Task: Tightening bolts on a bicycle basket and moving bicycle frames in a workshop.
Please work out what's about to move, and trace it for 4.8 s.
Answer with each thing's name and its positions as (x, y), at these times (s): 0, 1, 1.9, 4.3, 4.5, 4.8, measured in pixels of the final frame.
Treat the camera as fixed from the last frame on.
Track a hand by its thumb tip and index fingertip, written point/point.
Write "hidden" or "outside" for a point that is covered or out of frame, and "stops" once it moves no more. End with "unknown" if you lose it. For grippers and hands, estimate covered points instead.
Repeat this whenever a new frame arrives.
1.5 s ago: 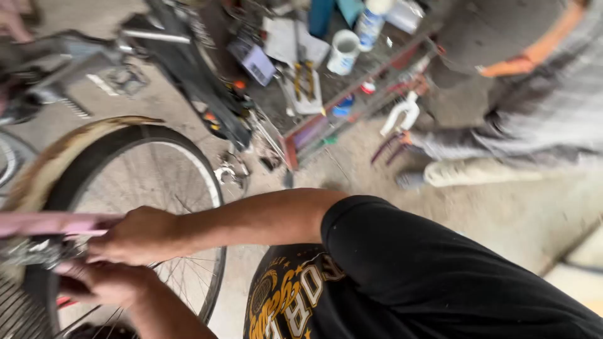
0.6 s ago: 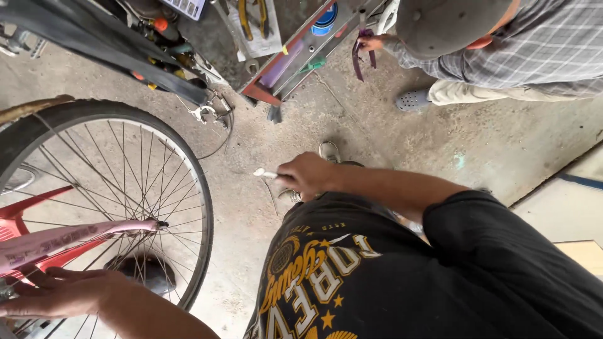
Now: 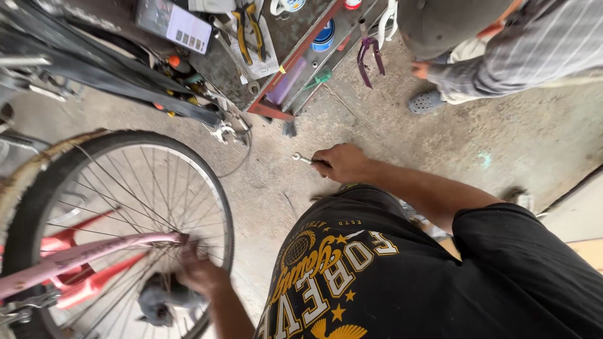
small silver wrench: (305, 159) (299, 211) (478, 112) hidden (342, 64) (412, 11)
dark purple bicycle fork: (368, 49) (368, 49) (368, 49) (392, 26) (436, 4) outside
left hand: (187, 247)/(190, 237) (324, 211)/(326, 222) (500, 135)/(467, 144) unknown
right hand: (314, 166)/(316, 166) (317, 225)/(319, 221) (493, 157)/(473, 154) (391, 15)/(404, 14) outside outside

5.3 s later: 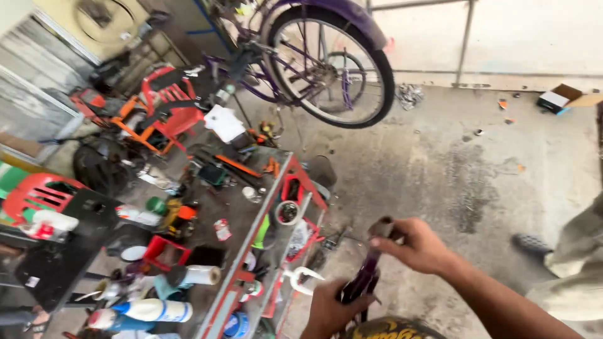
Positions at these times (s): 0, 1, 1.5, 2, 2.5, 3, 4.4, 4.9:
small silver wrench: hidden hidden hidden hidden hidden (306, 5) (221, 57) (221, 64)
dark purple bicycle fork: (364, 278) (381, 144) (369, 93) (360, 50) (352, 13) outside (207, 57) (206, 63)
left hand: (373, 301)/(360, 292) (388, 182)/(378, 181) unknown
right hand: (373, 244)/(371, 241) (469, 92)/(466, 96) (461, 44)/(457, 51) (424, 24)/(421, 32) (379, 21)/(374, 28) (321, 5)/(310, 8) (230, 81)/(227, 85) (234, 88)/(233, 91)

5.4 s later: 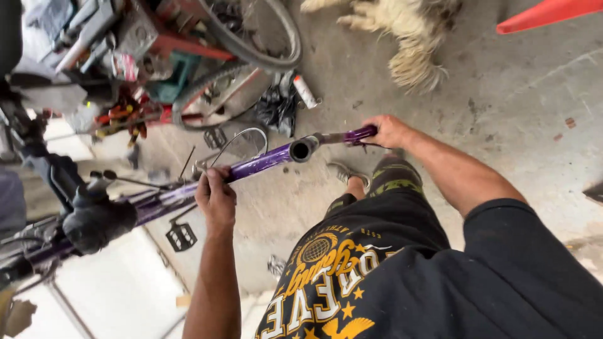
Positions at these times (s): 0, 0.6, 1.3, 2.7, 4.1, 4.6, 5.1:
small silver wrench: (203, 169) (206, 165) (206, 166) (209, 163) (204, 157) (208, 164) (209, 161)
dark purple bicycle fork: (359, 135) (332, 126) (325, 126) (326, 130) (320, 130) stops
left hand: (207, 170)/(224, 176) (213, 165)/(230, 169) (211, 162)/(226, 166) (216, 162)/(230, 167) (209, 150)/(225, 157) (212, 156)/(228, 166) (213, 152)/(229, 165)
right hand: (362, 143)/(361, 134) (333, 136)/(320, 132) (329, 138)/(312, 139) (325, 138)/(313, 137) (329, 137)/(312, 134) (323, 136)/(310, 132) (325, 133)/(315, 134)

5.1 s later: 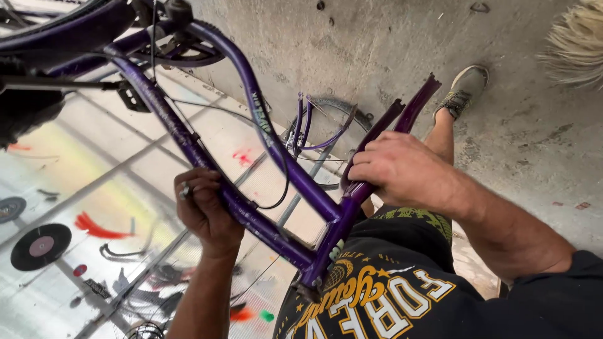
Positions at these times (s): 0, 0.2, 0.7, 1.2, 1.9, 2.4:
small silver wrench: (186, 191) (188, 195) (198, 186) (197, 206) (264, 263) hidden
dark purple bicycle fork: (369, 175) (369, 178) (381, 147) (483, 165) (363, 226) (298, 260)
left hand: (195, 193)/(216, 192) (198, 196)/(216, 195) (206, 191)/(214, 188) (202, 222)/(214, 206) (262, 285)/(277, 261) (306, 274)/(305, 260)
right hand: (368, 186)/(356, 183) (372, 189)/(359, 183) (391, 154)/(378, 141) (475, 179)/(489, 163) (375, 192)/(382, 172) (343, 236)/(327, 213)

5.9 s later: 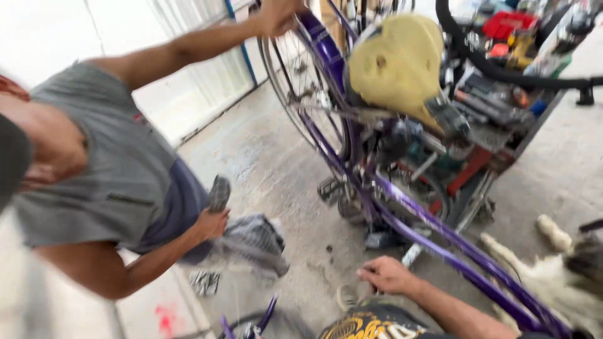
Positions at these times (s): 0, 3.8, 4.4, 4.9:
small silver wrench: hidden hidden (402, 26) (382, 6)
left hand: (254, 299)/(260, 306) (353, 44)/(349, 43) (401, 24)/(395, 25) (383, 2)/(375, 9)
right hand: (358, 272)/(364, 284) (338, 18)/(344, 24) (402, 26)/(409, 34) outside

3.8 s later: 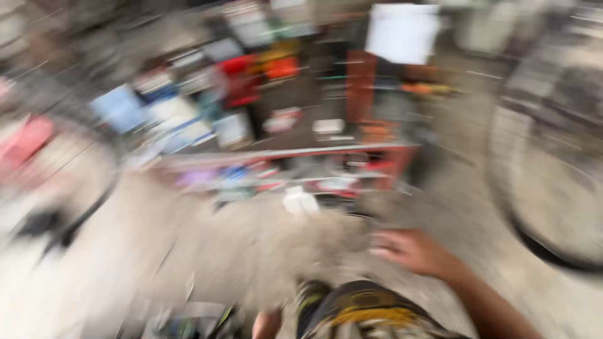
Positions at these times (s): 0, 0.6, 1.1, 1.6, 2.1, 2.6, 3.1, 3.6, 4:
small silver wrench: hidden (218, 241) (175, 311) (50, 231) outside outside outside outside outside
left hand: (283, 291)/(276, 307) (216, 244)/(217, 254) (171, 310)/(183, 321) (47, 233)/(58, 233) outside outside outside outside unknown
right hand: (378, 251)/(372, 238) (278, 187)/(278, 179) (146, 193)/(143, 192) (31, 186)/(32, 183) outside outside outside outside outside

